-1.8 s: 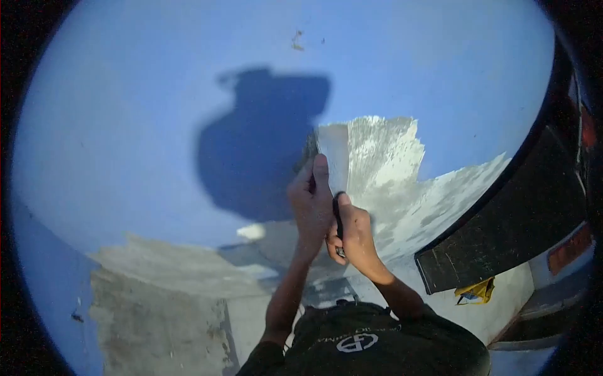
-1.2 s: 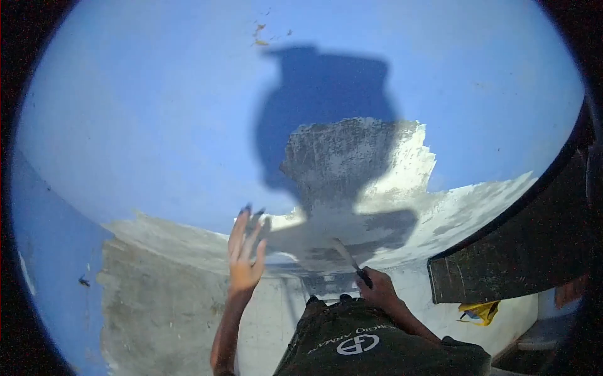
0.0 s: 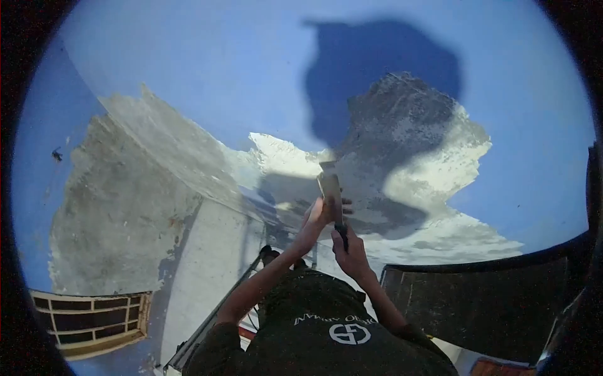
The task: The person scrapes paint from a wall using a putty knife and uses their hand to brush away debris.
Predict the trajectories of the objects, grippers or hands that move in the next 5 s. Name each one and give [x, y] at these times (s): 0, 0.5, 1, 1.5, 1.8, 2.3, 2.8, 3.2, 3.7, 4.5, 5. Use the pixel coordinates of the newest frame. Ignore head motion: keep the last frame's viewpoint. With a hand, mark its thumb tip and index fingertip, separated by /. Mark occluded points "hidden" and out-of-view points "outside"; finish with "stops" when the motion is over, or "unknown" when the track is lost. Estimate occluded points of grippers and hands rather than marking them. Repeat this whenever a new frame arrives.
metal putty knife with black handle: [334, 207] [371, 163] [372, 165] [371, 160] [368, 158] [367, 151] [371, 158] [366, 139] [368, 164] [360, 137] [366, 150]
left hand: [322, 198]/[339, 194] [352, 140]/[377, 149] [355, 140]/[375, 155] [347, 131]/[373, 143] [345, 129]/[370, 148] [342, 122]/[370, 141] [347, 133]/[371, 155] [345, 114]/[369, 142] [350, 135]/[373, 158] [344, 102]/[366, 129] [349, 116]/[372, 141]
right hand: [333, 233]/[335, 234] [366, 199]/[363, 199] [369, 199]/[363, 203] [367, 196]/[361, 209] [361, 197]/[355, 207] [365, 194]/[359, 205] [362, 206]/[364, 214] [358, 183]/[351, 193] [359, 201]/[359, 207] [360, 173]/[352, 184] [365, 184]/[362, 183]

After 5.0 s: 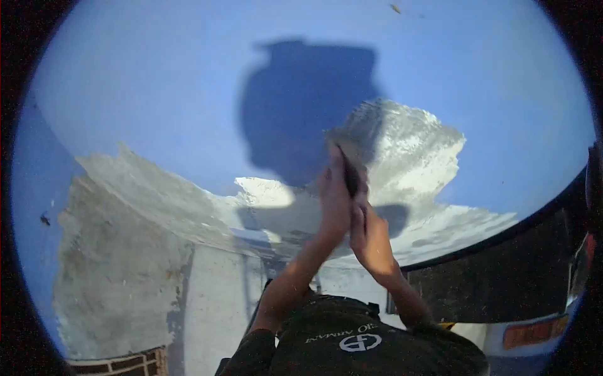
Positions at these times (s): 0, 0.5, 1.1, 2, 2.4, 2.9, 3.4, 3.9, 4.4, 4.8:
metal putty knife with black handle: [351, 176] [338, 180] [348, 254] [358, 184] [336, 175] [377, 191] [369, 194] [287, 260] [387, 252] [449, 302]
left hand: [331, 148]/[356, 166] [320, 153]/[342, 168] [285, 167]/[254, 141] [293, 234]/[288, 223] [262, 238]/[261, 228] [200, 238]/[200, 232] [216, 240]/[217, 232] [272, 254]/[271, 245] [340, 265]/[338, 248] [267, 151]/[245, 130]
right hand: [357, 207]/[354, 206] [343, 213]/[340, 211] [358, 267]/[362, 267] [365, 213]/[371, 208] [346, 209]/[350, 204] [370, 215]/[370, 220] [364, 216]/[362, 224] [294, 279]/[299, 275] [376, 266]/[366, 272] [438, 307]/[428, 314]

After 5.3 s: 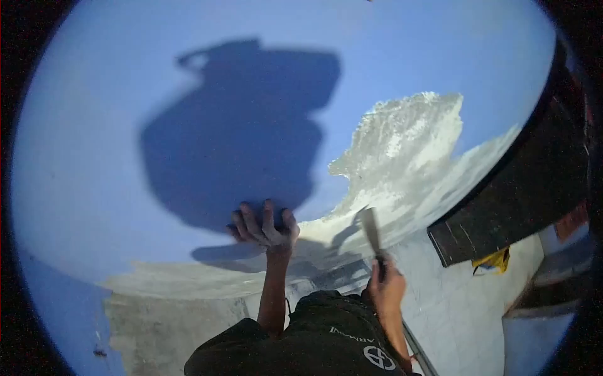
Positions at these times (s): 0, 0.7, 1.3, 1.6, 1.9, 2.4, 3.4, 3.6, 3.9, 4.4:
metal putty knife with black handle: [375, 242] [358, 222] [360, 212] [373, 238] [374, 252] [384, 274] [369, 257] [341, 234] [341, 231] [341, 223]
left hand: [287, 210]/[266, 201] [282, 220]/[290, 212] [277, 220]/[287, 211] [276, 221]/[281, 213] [282, 223]/[280, 218] [315, 243]/[319, 239] [363, 261]/[362, 255] [343, 230]/[349, 231] [342, 221]/[351, 228] [334, 210]/[339, 217]
right hand: [376, 264]/[383, 254] [360, 259]/[370, 234] [363, 245]/[374, 219] [370, 266]/[381, 251] [371, 276]/[367, 275] [382, 278]/[379, 277] [369, 276]/[361, 276] [345, 257]/[338, 265] [341, 258]/[335, 261] [343, 247]/[338, 249]

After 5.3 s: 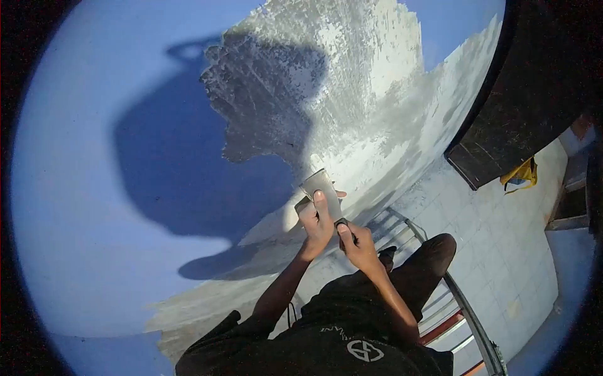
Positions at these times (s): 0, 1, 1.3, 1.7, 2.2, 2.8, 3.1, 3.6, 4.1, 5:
metal putty knife with black handle: [330, 202] [325, 192] [329, 200] [334, 201] [329, 195] [330, 199] [332, 190] [336, 187] [325, 173] [382, 185]
left hand: [317, 192]/[339, 194] [304, 183]/[333, 187] [307, 193]/[336, 198] [313, 189]/[340, 203] [304, 182]/[333, 198] [308, 183]/[323, 211] [307, 176]/[322, 199] [305, 178]/[323, 207] [292, 162]/[313, 193] [329, 196]/[339, 194]
right hand: [339, 227]/[338, 233] [335, 223]/[334, 241] [342, 226]/[344, 242] [347, 222]/[348, 242] [340, 223]/[339, 243] [345, 222]/[350, 247] [347, 215]/[351, 240] [354, 215]/[360, 241] [343, 205]/[349, 229] [399, 212]/[402, 214]

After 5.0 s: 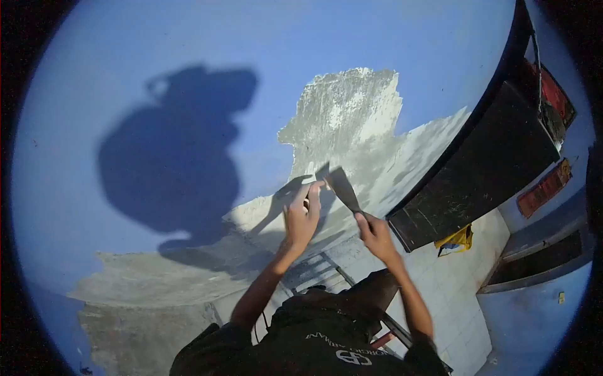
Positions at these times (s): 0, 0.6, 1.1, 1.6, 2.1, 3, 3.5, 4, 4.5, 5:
metal putty knife with black handle: [348, 197] [405, 292] [336, 210] [310, 200] [314, 197] [320, 177] [321, 174] [326, 169] [329, 169] [321, 168]
left hand: [318, 188]/[321, 192] [304, 230]/[305, 204] [316, 221]/[322, 208] [305, 181]/[314, 176] [307, 176]/[319, 174] [304, 159]/[322, 156] [303, 154]/[321, 150] [307, 151]/[328, 147] [306, 156]/[330, 154] [299, 154]/[322, 152]
right hand: [357, 217]/[357, 223] [420, 305]/[429, 307] [350, 231]/[345, 246] [314, 225]/[307, 235] [318, 219]/[310, 232] [330, 205]/[328, 221] [329, 200]/[327, 216] [340, 193]/[340, 207] stops

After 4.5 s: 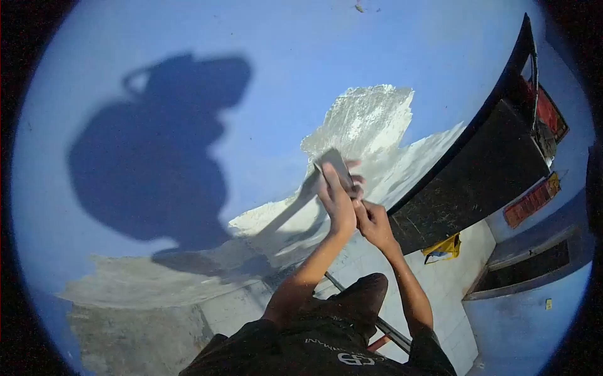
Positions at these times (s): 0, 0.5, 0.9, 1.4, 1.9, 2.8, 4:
metal putty knife with black handle: [343, 179] [336, 177] [336, 182] [338, 177] [341, 183] [339, 187] [329, 168]
left hand: [326, 165]/[346, 164] [319, 163]/[340, 162] [318, 164]/[338, 165] [317, 164]/[339, 167] [322, 166]/[344, 169] [322, 173]/[343, 176] [301, 154]/[333, 155]
right hand: [354, 201]/[353, 212] [349, 202]/[349, 214] [346, 206]/[346, 216] [350, 202]/[349, 212] [350, 208]/[348, 222] [350, 214]/[348, 226] [341, 197]/[343, 203]

